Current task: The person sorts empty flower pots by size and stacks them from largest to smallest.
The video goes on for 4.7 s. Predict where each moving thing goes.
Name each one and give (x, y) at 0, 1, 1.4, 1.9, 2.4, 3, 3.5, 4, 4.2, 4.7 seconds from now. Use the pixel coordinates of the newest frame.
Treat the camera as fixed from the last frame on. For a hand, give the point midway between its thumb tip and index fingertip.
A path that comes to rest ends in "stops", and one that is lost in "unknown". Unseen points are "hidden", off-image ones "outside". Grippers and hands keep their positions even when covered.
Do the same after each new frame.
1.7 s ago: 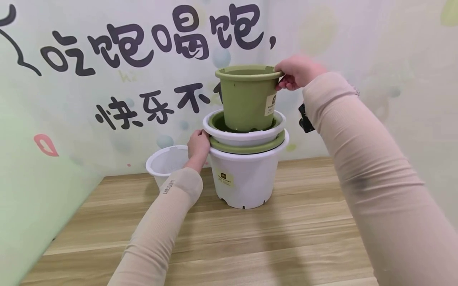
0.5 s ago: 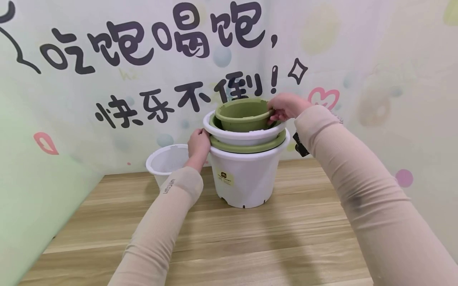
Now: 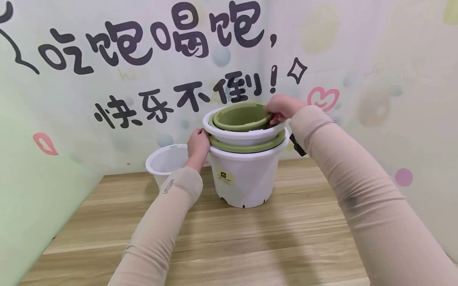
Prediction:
left hand: (205, 128) (204, 128) (204, 127) (204, 128) (204, 128) (204, 128) (204, 128) (204, 127) (205, 127) (145, 158)
right hand: (268, 117) (270, 117) (270, 118) (269, 115) (270, 117) (268, 116) (268, 115) (276, 115) stops

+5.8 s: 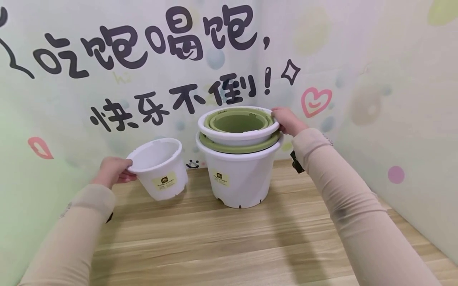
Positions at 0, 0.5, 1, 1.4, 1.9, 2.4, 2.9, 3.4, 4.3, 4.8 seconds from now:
small white flower pot: (159, 169) (154, 144) (151, 116) (159, 86) (188, 66) (223, 81) (238, 98) (237, 103) (243, 118) (242, 118)
left hand: (133, 167) (125, 140) (116, 106) (119, 71) (145, 55) (184, 69) (202, 83) (205, 93) (214, 117) (214, 117)

